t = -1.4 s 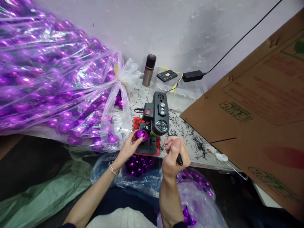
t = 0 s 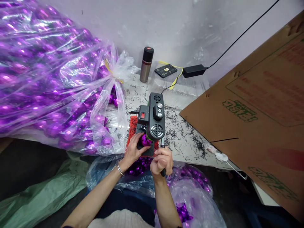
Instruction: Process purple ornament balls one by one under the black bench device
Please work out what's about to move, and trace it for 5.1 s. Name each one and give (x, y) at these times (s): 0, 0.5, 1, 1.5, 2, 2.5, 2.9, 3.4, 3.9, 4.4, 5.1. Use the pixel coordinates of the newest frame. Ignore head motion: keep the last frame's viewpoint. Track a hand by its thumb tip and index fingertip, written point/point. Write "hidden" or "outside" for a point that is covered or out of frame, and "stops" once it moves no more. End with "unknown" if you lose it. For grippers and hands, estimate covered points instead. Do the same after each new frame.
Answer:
black press lever handle: (163, 167) (162, 166) (169, 167) (167, 166) (173, 166) (171, 166) (175, 165) (174, 165) (174, 167) (165, 167) (164, 165)
purple ornament ball: (146, 141) (146, 141) (141, 165) hidden hidden hidden hidden hidden hidden hidden hidden
purple ornament ball: hidden hidden hidden (115, 100) (123, 131) (130, 143) (139, 140) (144, 139) (146, 141) stops
left hand: (147, 145)/(144, 134) (149, 144)/(145, 133) (137, 148)/(139, 137) (123, 104)/(118, 97) (118, 120)/(126, 119) (133, 138)/(131, 134) (144, 143)/(138, 132) (148, 144)/(144, 131) (149, 145)/(145, 133) stops
right hand: (163, 159)/(153, 160) (164, 158)/(153, 160) (168, 153)/(157, 161) (166, 154)/(156, 161) (170, 150)/(159, 161) (168, 151)/(158, 160) (171, 147)/(161, 158) (170, 149)/(161, 159) (170, 149)/(160, 159) (165, 155)/(154, 160) (164, 158)/(154, 160)

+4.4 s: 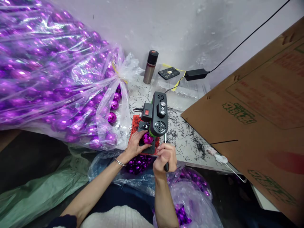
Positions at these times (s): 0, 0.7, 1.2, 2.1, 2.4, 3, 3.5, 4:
black press lever handle: (166, 162) (165, 161) (165, 161) (168, 161) (167, 161) (176, 160) stops
purple ornament ball: (148, 139) (148, 139) (148, 139) (142, 155) hidden hidden hidden hidden
purple ornament ball: (112, 118) (112, 118) (112, 118) (112, 118) (112, 117) (134, 133) (141, 136) (146, 135)
left hand: (150, 144)/(147, 132) (151, 145)/(148, 132) (151, 145)/(148, 132) (128, 139)/(133, 131) (116, 118)/(115, 113) (135, 133)/(135, 127) (145, 141)/(140, 128) (149, 141)/(145, 129)
right hand: (166, 151)/(156, 156) (166, 154)/(155, 157) (166, 156)/(155, 157) (169, 149)/(158, 156) (167, 150)/(157, 157) (175, 143)/(163, 154) (173, 144)/(162, 154) (172, 144)/(162, 154)

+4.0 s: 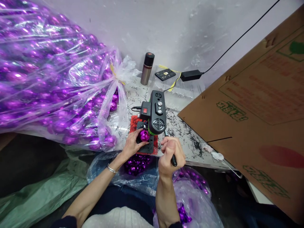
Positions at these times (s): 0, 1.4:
black press lever handle: (173, 158) (162, 159)
right hand: (170, 142)/(161, 152) (163, 153)/(153, 154)

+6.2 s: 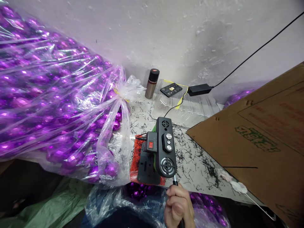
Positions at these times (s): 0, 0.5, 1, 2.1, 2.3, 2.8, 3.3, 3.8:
purple ornament ball: (116, 125) (116, 125) (116, 125) (115, 129) (105, 127) (60, 109) (51, 107) (104, 146)
right hand: (172, 204)/(166, 205) (175, 200)/(164, 203) (177, 198)/(166, 202) (174, 193)/(164, 198) stops

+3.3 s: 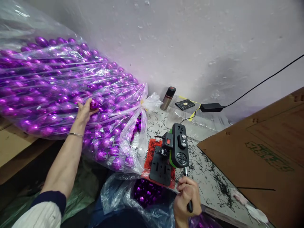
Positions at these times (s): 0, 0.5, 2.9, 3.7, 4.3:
black press lever handle: (189, 199) (189, 199) (195, 191) stops
purple ornament ball: (95, 104) (130, 138) (139, 176) (150, 166) (162, 164)
left hand: (93, 97)/(79, 98) (127, 133)/(131, 131) (136, 173)/(142, 170) (149, 164)/(149, 161) (163, 170)/(161, 157)

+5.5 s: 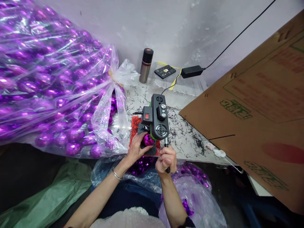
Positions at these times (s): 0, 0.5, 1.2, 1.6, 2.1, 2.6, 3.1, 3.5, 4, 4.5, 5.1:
black press lever handle: (167, 163) (167, 163) (173, 164) (171, 163) (170, 163) (171, 163) (179, 161) (178, 163) (177, 165) (168, 165) (167, 164)
purple ornament ball: (149, 140) (149, 139) (145, 163) hidden hidden hidden hidden hidden hidden hidden hidden
purple ornament ball: hidden hidden hidden (106, 119) (108, 114) (136, 147) (137, 139) (139, 135) (147, 138) (148, 140) (149, 140)
left hand: (151, 145)/(147, 133) (151, 145)/(148, 133) (146, 170)/(145, 153) (112, 121)/(115, 114) (115, 119)/(109, 108) (133, 142)/(134, 139) (136, 136)/(134, 136) (142, 136)/(136, 130) (150, 143)/(145, 132) (152, 145)/(147, 133) (152, 145)/(147, 134)
right hand: (167, 159)/(158, 159) (167, 159)/(158, 159) (171, 152)/(161, 159) (170, 153)/(161, 161) (169, 153)/(160, 160) (169, 153)/(160, 160) (175, 146)/(166, 157) (172, 148)/(165, 158) (171, 151)/(163, 159) (168, 156)/(158, 159) (167, 157)/(157, 159)

